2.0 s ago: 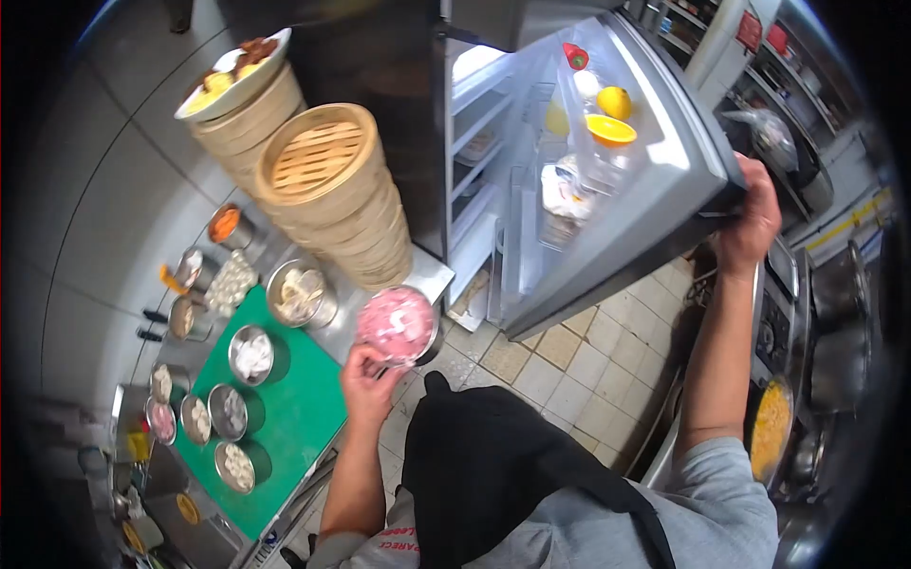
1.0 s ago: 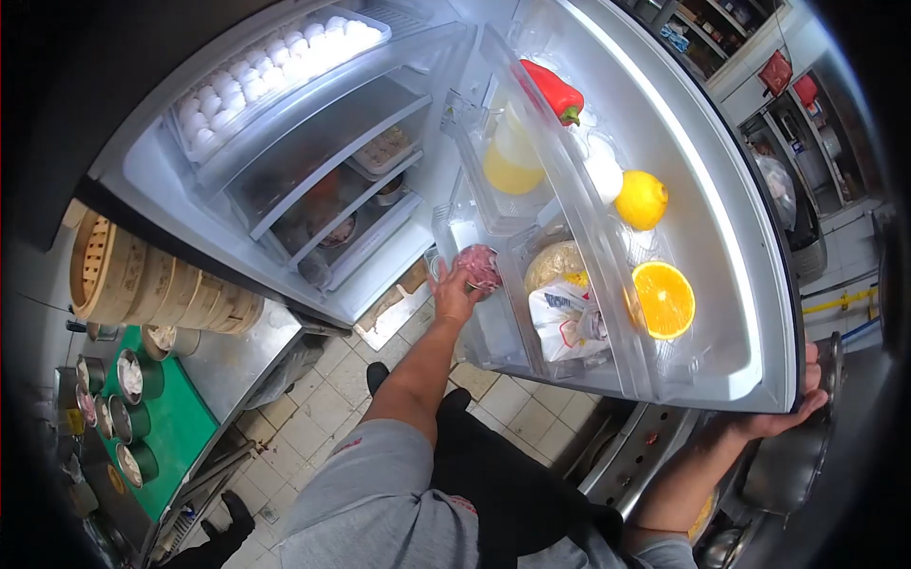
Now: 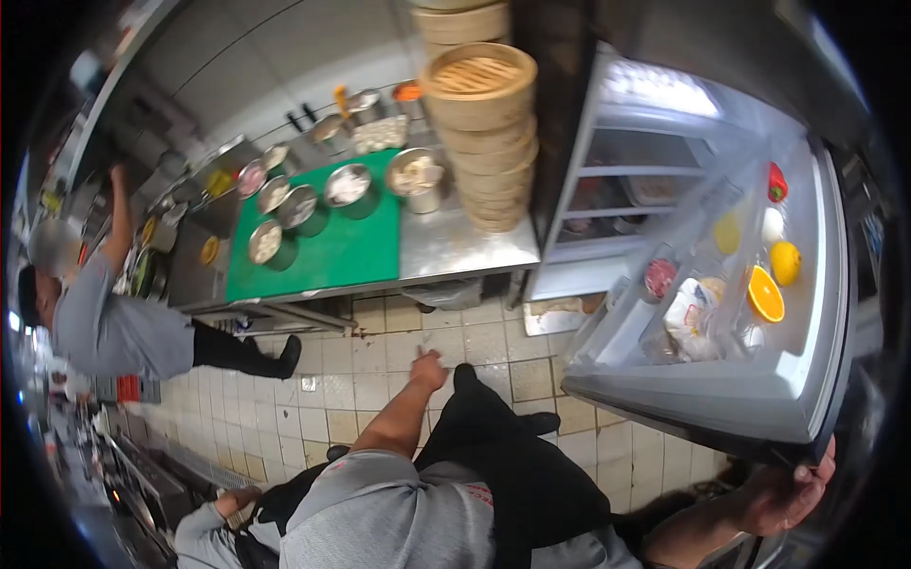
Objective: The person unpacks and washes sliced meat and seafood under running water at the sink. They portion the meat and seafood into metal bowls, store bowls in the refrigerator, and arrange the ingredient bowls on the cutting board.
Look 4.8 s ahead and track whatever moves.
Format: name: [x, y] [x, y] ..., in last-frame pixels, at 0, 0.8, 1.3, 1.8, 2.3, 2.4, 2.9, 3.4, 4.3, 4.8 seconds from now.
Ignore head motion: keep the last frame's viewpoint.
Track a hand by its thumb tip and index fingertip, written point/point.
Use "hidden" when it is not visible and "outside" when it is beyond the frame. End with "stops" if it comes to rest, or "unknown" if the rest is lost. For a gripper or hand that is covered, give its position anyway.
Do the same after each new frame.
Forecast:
refrigerator door: [726, 299] [394, 287] hidden hidden hidden hidden hidden hidden hidden hidden
deep metal shrimp bowl: [299, 208] [299, 208] [303, 208] [292, 196] [234, 207] [226, 219] [201, 248] [207, 230] stops
raw shrimp: [298, 208] [298, 208] [296, 213] [284, 198] [227, 216] [218, 219] [199, 246] [199, 231] hidden hidden
left hand: [448, 372]/[439, 354] [300, 388]/[299, 389] [281, 418]/[285, 423] [214, 364]/[218, 365] [193, 269]/[194, 264] [199, 252]/[195, 246] [222, 217]/[212, 205] [206, 212]/[220, 213] [191, 222]/[200, 217] [194, 222]/[205, 222]
right hand: [815, 488]/[811, 458] [314, 283]/[315, 260] [303, 231]/[304, 223] [286, 214]/[295, 214] [231, 228]/[232, 225] [223, 239]/[224, 235] [201, 271]/[201, 266] [203, 247]/[205, 242] [202, 226]/[211, 217] [203, 225]/[209, 223]

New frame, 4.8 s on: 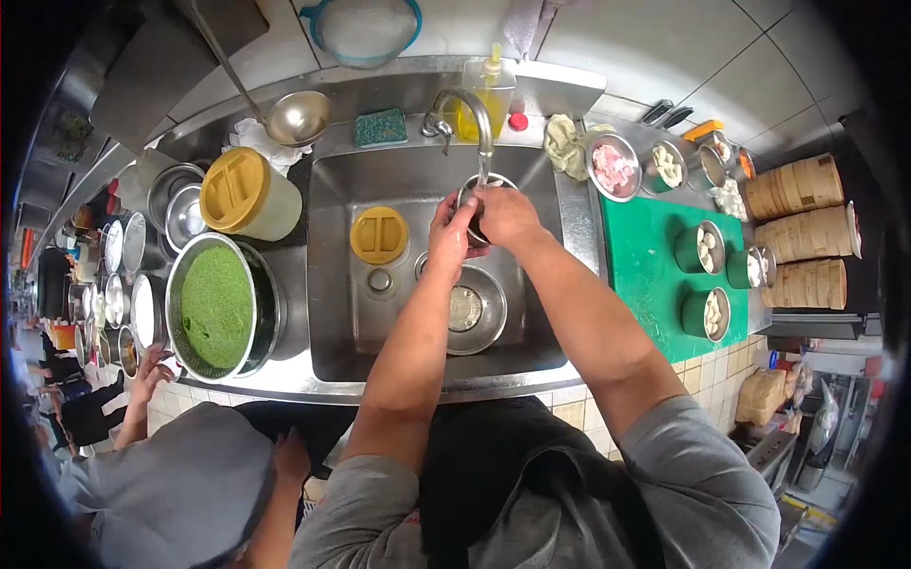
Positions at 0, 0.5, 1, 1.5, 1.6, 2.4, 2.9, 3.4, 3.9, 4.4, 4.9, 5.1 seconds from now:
deep metal shrimp bowl: [488, 206] [487, 210] [494, 211] [494, 210] [488, 209] [482, 218] [487, 245] [504, 252] [483, 207] [520, 224] [665, 279] [666, 284]
steel colander: [465, 309] [465, 309] [465, 309] [465, 309] [465, 309] [465, 309] [465, 309] [465, 309] [465, 309] [465, 309] [468, 308] [475, 291]
raw shrimp: hidden hidden hidden hidden hidden [482, 227] [484, 247] [471, 308] [471, 308] [471, 308] [461, 312] [472, 300]
left hand: [474, 199]/[463, 195] [473, 204]/[466, 200] [479, 209]/[472, 203] [476, 206]/[470, 200] [473, 205]/[467, 200] [460, 211]/[460, 206] [463, 217]/[477, 219] [462, 264]/[460, 277] [461, 205]/[457, 188] [490, 237]/[491, 217] [439, 306]/[429, 306] [443, 301]/[442, 300]
right hand: [479, 207]/[481, 201] [475, 212]/[474, 204] [483, 214]/[482, 206] [487, 223]/[481, 212] [484, 222]/[481, 211] [480, 213]/[474, 196] [506, 252]/[509, 224] [508, 289]/[537, 230] [509, 212]/[502, 215] [532, 261]/[557, 202] [689, 292]/[673, 292] [701, 311]/[682, 309]

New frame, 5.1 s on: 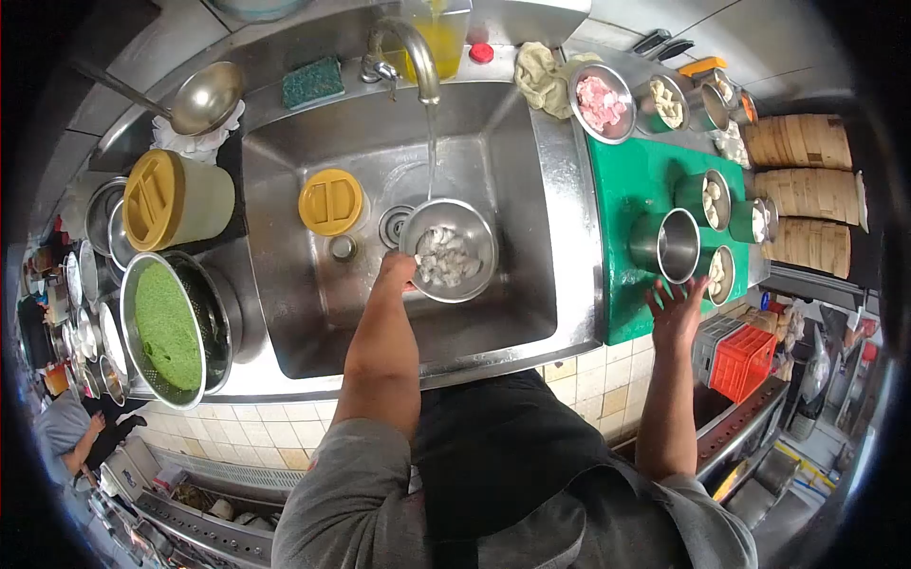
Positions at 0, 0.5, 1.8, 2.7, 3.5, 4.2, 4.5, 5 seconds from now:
steel colander: [447, 250] [452, 171] [432, 171] [444, 161] [447, 193] [500, 195] [506, 221] [512, 219]
raw shrimp: [446, 257] [444, 176] [413, 176] [424, 155] [440, 207] [481, 204] [485, 230] [492, 227]
left hand: [413, 262]/[413, 259] [434, 222]/[419, 197] [414, 225]/[408, 203] [423, 219]/[412, 187] [414, 234]/[415, 220] [451, 159]/[448, 145] [398, 74]/[396, 85] [388, 94]/[390, 98]
right hand: [707, 277]/[683, 269] [451, 196]/[473, 157] [436, 194]/[434, 163] [426, 190]/[423, 155] [399, 123]/[407, 131] [545, 232]/[544, 214] [548, 265]/[547, 254] [553, 259]/[554, 245]

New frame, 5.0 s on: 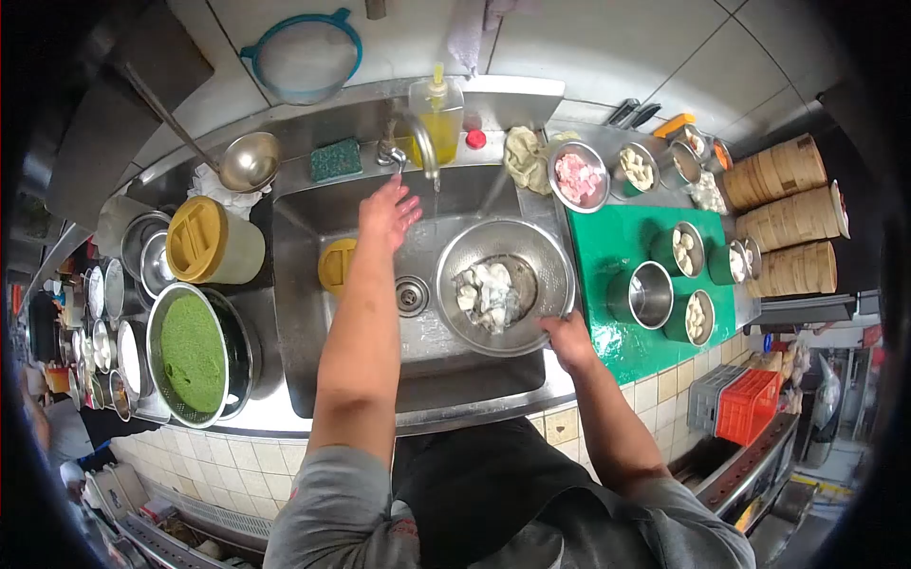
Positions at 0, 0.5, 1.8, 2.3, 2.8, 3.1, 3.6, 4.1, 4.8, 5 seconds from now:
deep metal shrimp bowl: [643, 294] [643, 294] [643, 294] [643, 294] [643, 294] [643, 294] [643, 294] [643, 294] [699, 271] [737, 294]
steel colander: [504, 286] [473, 277] [501, 301] [507, 296] [489, 310] [459, 307] [432, 337] [453, 331] stops
raw shrimp: [487, 293] [458, 282] [530, 278] [638, 284] [640, 295] [640, 295] [640, 295] [640, 295] [699, 272] [737, 297]
left hand: [398, 177]/[400, 179] [443, 322]/[438, 299] [462, 345]/[462, 323] [472, 341]/[472, 322] [452, 348]/[455, 328] [427, 343]/[423, 322] [415, 352]/[405, 340] [603, 362]/[611, 316] [693, 304]/[693, 301] [728, 325]/[733, 318]
right hand: [540, 319]/[542, 307] [515, 273]/[541, 239] [564, 300]/[566, 273] [642, 290]/[640, 279] [480, 389]/[495, 365] [596, 288]/[611, 293] [635, 332]/[650, 320] [669, 371]/[667, 371] [676, 465]/[673, 468] [692, 451]/[690, 453]

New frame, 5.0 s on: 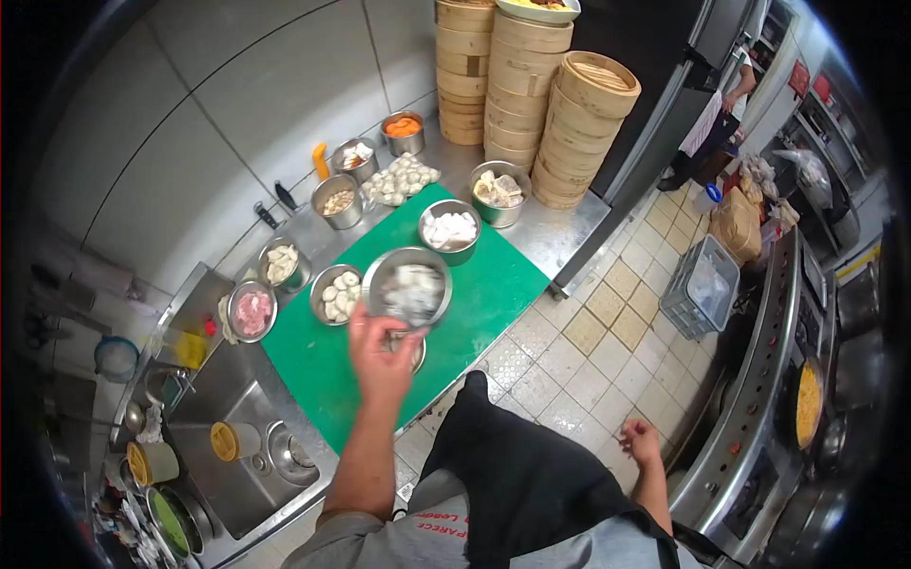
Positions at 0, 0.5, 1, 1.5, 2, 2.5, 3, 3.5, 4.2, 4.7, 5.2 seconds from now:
refrigerator door: [619, 206] [619, 206] [683, 149] [747, 156] [753, 173] [753, 165] [738, 177] [683, 149] [646, 152] [730, 177] [723, 209]
deep metal shrimp bowl: [407, 289] [476, 280] [472, 285] [523, 271] [695, 253] [686, 241] [701, 216] stops
metal bowl of white squid pieces: [450, 229] [450, 229] [442, 231] [486, 227] [679, 213] [671, 214] [683, 208] stops
metal bowl of yellowish meat chunks: [500, 192] [500, 192] [500, 192] [500, 192] [500, 192] [500, 192] [500, 192] [500, 192] [500, 192] [549, 219] [653, 222]
raw shrimp: [413, 292] [473, 284] [463, 288] [512, 279] [684, 262] [693, 236] [698, 218] stops
left hand: [415, 335]/[402, 329] [449, 289]/[430, 248] [450, 267]/[439, 255] [484, 264]/[477, 263] [680, 241]/[671, 236] [679, 228]/[675, 224] [683, 248]/[674, 234] [566, 350]/[538, 346] [536, 229]/[511, 205] [571, 242]/[564, 246] [655, 243]/[652, 236]
right hand: [623, 428]/[623, 431] [712, 273]/[711, 269] [710, 80]/[714, 87] [814, 161]/[799, 168] [822, 168]/[813, 176] [820, 162]/[812, 170] [814, 172]/[803, 162] [775, 130]/[763, 129] [744, 88]/[726, 95] [826, 177]/[812, 184] [813, 216]/[804, 203]

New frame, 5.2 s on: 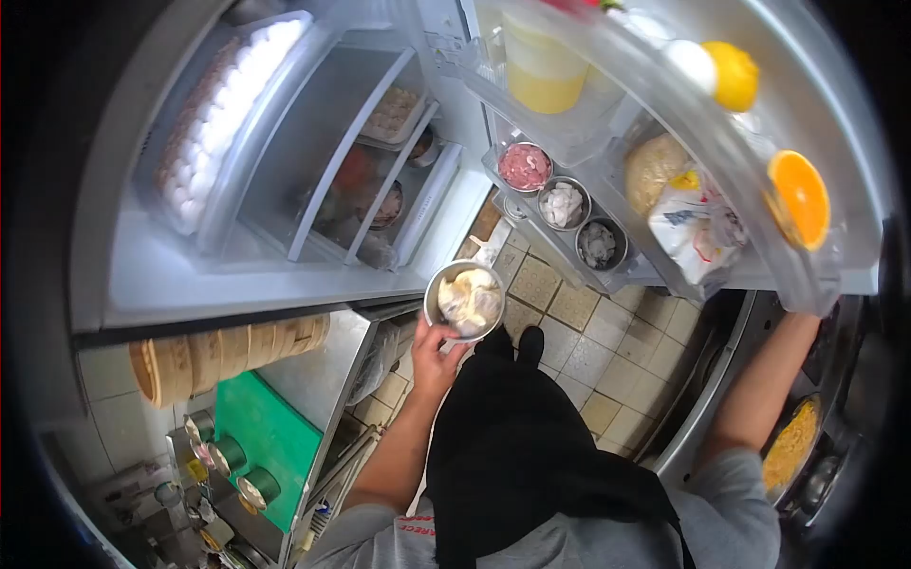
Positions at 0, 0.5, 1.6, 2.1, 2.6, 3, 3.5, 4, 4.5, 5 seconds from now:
refrigerator door: [669, 164] [639, 148] [639, 148] [639, 148] [652, 105] [619, 89] [607, 125] [499, 200] hidden hidden
metal bowl of yellowish meat chunks: [464, 300] [504, 256] [428, 214] [408, 211] [387, 209] hidden hidden hidden hidden hidden
wide metal bowl of pale raw meat: [380, 203] [380, 203] [364, 212] [369, 197] [368, 191] [368, 191] hidden hidden hidden hidden
left hand: [467, 340]/[454, 336] [499, 291]/[492, 280] [372, 238]/[369, 234] [372, 214]/[371, 213] [443, 318]/[435, 312] [403, 413]/[394, 410] [394, 474]/[385, 469] [344, 518]/[339, 512] [314, 536]/[311, 531] [274, 537]/[272, 534]
right hand: [852, 265]/[839, 224] [530, 272]/[535, 271] [446, 219]/[454, 217] [548, 279]/[550, 278] [766, 199]/[757, 184] [818, 156]/[789, 141] [801, 256]/[781, 224] [487, 407]/[486, 395] [258, 492]/[246, 482] [245, 465]/[241, 459]

